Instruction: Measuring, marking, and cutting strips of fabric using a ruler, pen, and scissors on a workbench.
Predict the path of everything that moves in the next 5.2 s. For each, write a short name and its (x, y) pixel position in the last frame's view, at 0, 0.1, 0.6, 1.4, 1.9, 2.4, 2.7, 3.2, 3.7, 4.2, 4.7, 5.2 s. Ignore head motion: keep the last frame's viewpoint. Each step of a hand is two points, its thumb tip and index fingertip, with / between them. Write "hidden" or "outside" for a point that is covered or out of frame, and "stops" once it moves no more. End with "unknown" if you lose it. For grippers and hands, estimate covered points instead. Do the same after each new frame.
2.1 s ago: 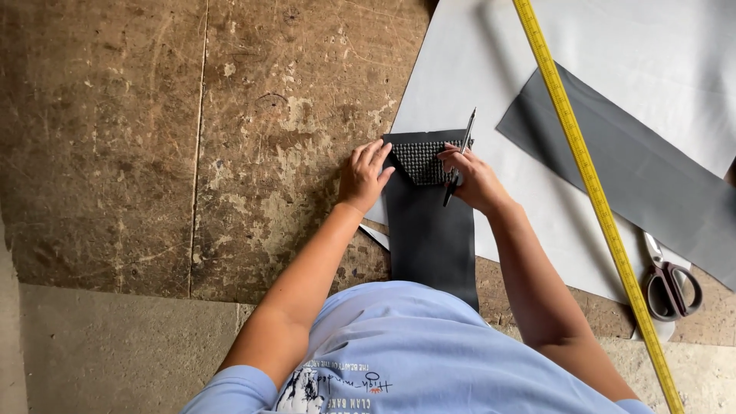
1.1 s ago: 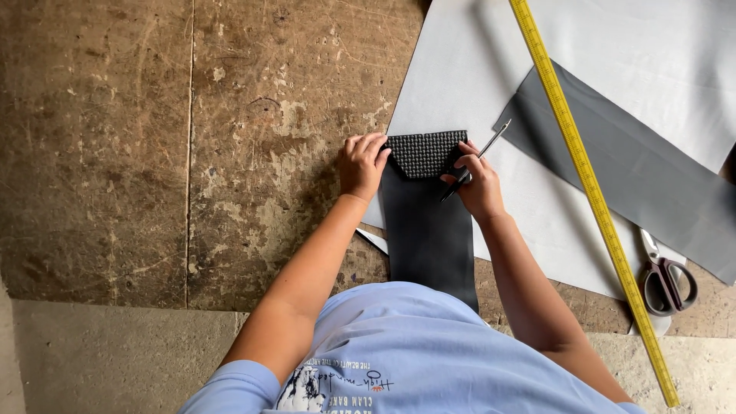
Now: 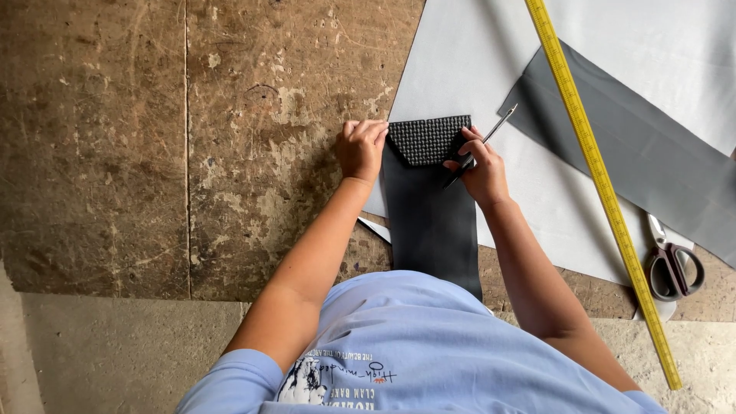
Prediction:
black woven trapezoid template: (428, 139) (428, 140) (434, 137) (435, 139) (435, 139) (435, 139) (435, 139) (436, 143) (448, 254) (453, 238) (436, 179) (429, 156)
black and silver pen: (481, 146) (481, 147) (483, 142) (424, 160) (433, 181) (463, 180) (503, 152) (486, 172) (489, 198) (485, 217) (497, 183) (486, 158)
left hand: (387, 131)/(387, 125) (386, 131)/(387, 126) (414, 127)/(419, 131) (406, 147)/(433, 132) (442, 132)/(425, 134) (442, 129)/(427, 122) (440, 131)/(425, 124) (438, 130)/(423, 125) (431, 224)/(430, 221) (404, 215)/(412, 210) (410, 217)/(402, 183) (398, 175)/(399, 159)
right hand: (443, 161)/(461, 152) (443, 160)/(461, 152) (445, 159)/(464, 150) (405, 153)/(402, 147) (417, 171)/(419, 169) (453, 170)/(449, 173) (494, 141)/(487, 144) (471, 152)/(468, 162) (436, 214)/(473, 199) (447, 252)/(467, 230) (458, 205)/(479, 193) (457, 168)/(468, 170)

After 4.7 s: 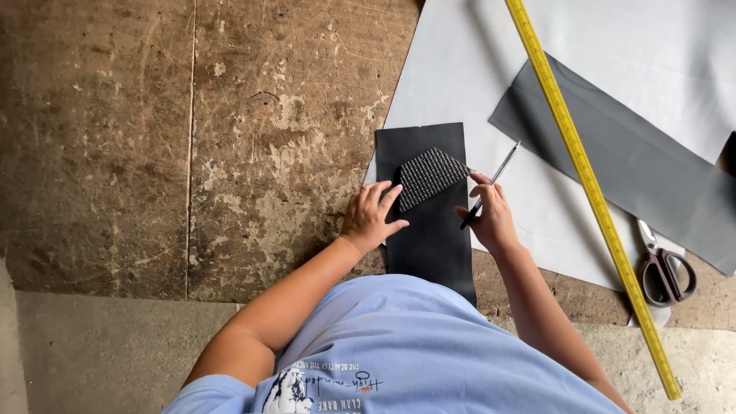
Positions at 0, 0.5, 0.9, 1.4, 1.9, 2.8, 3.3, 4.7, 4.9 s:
black woven trapezoid template: (430, 177) (423, 155) (423, 147) (424, 152) (425, 156) (393, 139) (393, 139) (427, 148) (426, 149)
black and silver pen: (490, 185) (479, 162) (479, 157) (479, 156) (480, 157) (496, 150) (397, 124) (472, 168) (471, 167)
left hand: (407, 220)/(399, 186) (395, 180)/(397, 164) (389, 176)/(391, 173) (388, 176)/(390, 173) (387, 179)/(388, 177) (425, 187)/(434, 163) (425, 185)/(433, 164) (410, 168)/(425, 167) (410, 169)/(424, 168)
right hand: (453, 207)/(473, 195) (451, 172)/(462, 173) (452, 167)/(463, 169) (454, 167)/(464, 168) (454, 168)/(463, 168) (476, 123)/(471, 118) (384, 137)/(387, 145) (454, 169)/(462, 162) (452, 169)/(461, 162)

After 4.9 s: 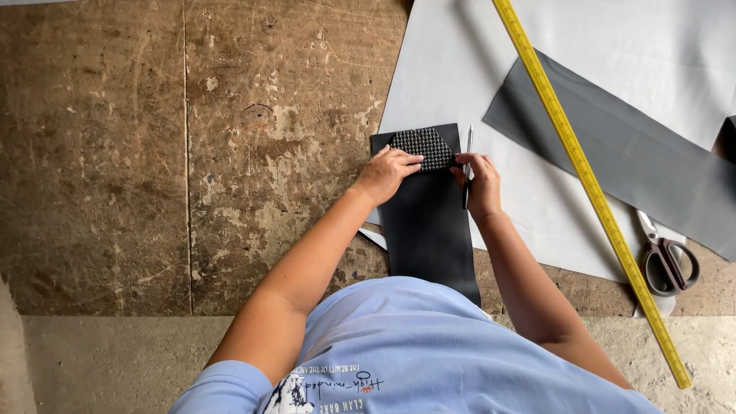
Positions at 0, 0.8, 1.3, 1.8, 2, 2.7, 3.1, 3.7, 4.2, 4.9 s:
black woven trapezoid template: (422, 149) (424, 149) (440, 221) (441, 202) (443, 204) (422, 204) (421, 194) stops
black and silver pen: (468, 166) (474, 139) (474, 192) (474, 215) (472, 215) (461, 210) (456, 196) stops
left hand: (407, 170)/(422, 168) (409, 169)/(425, 169) (419, 236)/(422, 240) (403, 235)/(407, 234) (408, 232)/(408, 213) (386, 204)/(388, 191) (385, 192)/(384, 180) stops
right hand: (449, 168)/(458, 160) (460, 131)/(453, 138) (453, 212)/(459, 185) (444, 213)/(469, 210) (451, 211)/(464, 206) (435, 228)/(452, 208) (427, 216)/(448, 196) (427, 216)/(448, 196) (434, 213)/(449, 195) (439, 212)/(451, 197)

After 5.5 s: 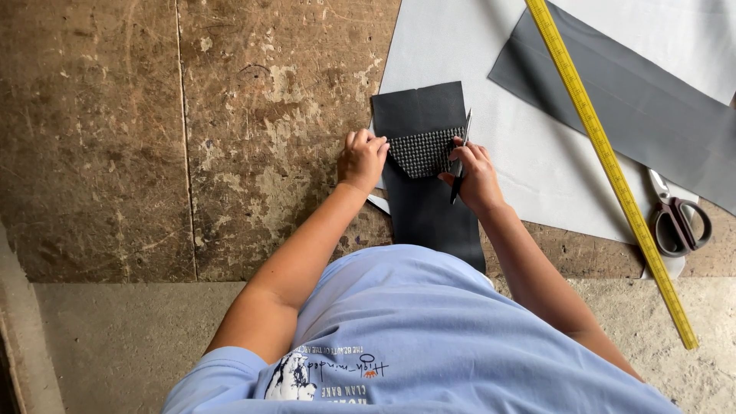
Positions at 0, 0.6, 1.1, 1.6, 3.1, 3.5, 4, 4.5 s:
black woven trapezoid template: (423, 152) (427, 147) (427, 147) (427, 147) (427, 147) (443, 149) (451, 130) (404, 164)
black and silver pen: (461, 156) (508, 157) (415, 168) (432, 191) (471, 156) (470, 154) (487, 131) (444, 150)
black fabric strip: (428, 184) (428, 184) (428, 184) (428, 184) (428, 184) (411, 204) (390, 178) (387, 153)
left hand: (387, 147)/(384, 140) (407, 153)/(431, 137) (399, 156)/(428, 140) (414, 152)/(431, 138) (389, 111)/(395, 88) (378, 101)/(373, 91) (346, 50)/(343, 40) (406, 177)/(388, 149)
right hand: (439, 174)/(452, 158) (495, 147)/(492, 137) (406, 164)/(398, 159) (421, 187)/(416, 185) (453, 167)/(454, 152) (434, 181)/(461, 155) (441, 163)/(465, 145) (403, 162)/(433, 153)

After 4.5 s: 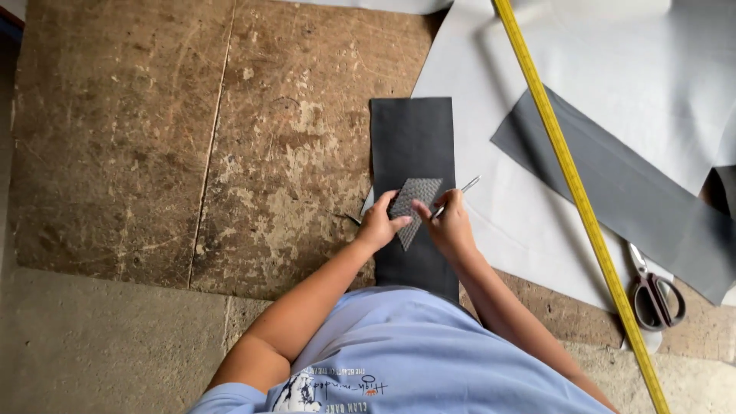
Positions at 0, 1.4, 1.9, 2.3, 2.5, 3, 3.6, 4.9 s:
black woven trapezoid template: (414, 207) (416, 165) (414, 164) (415, 164) (416, 164) (415, 164) (416, 164) (407, 153)
black and silver pen: (453, 199) (474, 170) (475, 169) (474, 168) (474, 167) (473, 168) (473, 168) (467, 151)
left hand: (415, 218)/(400, 191) (379, 184)/(383, 179) (378, 186)/(383, 181) (378, 185)/(383, 181) (378, 185)/(383, 181) (378, 184)/(383, 181) (378, 184)/(382, 182) (416, 192)/(426, 173)
right hand: (415, 204)/(442, 201) (446, 181)/(457, 183) (447, 180)/(456, 182) (448, 180)/(456, 181) (447, 180)/(455, 181) (448, 181)/(455, 181) (447, 181)/(455, 182) (462, 140)/(451, 148)

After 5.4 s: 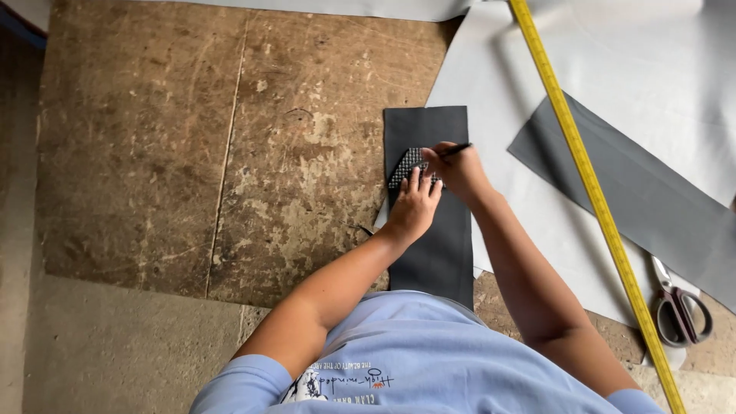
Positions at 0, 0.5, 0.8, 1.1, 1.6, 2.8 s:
black woven trapezoid template: (414, 164) (414, 164) (439, 169) (427, 205) (426, 233) (428, 214)
black and silver pen: (446, 153) (431, 126) (488, 133) (499, 226) (471, 226) (474, 201)
left hand: (430, 198)/(440, 182) (434, 192)/(438, 184) (432, 181)/(448, 153) (433, 202)/(410, 190) (401, 245)/(402, 232) (411, 228)/(406, 201)
right hand: (425, 152)/(427, 158) (414, 127)/(417, 134) (474, 123)/(466, 123) (460, 233)/(479, 224) (434, 256)/(455, 234) (442, 237)/(455, 211)

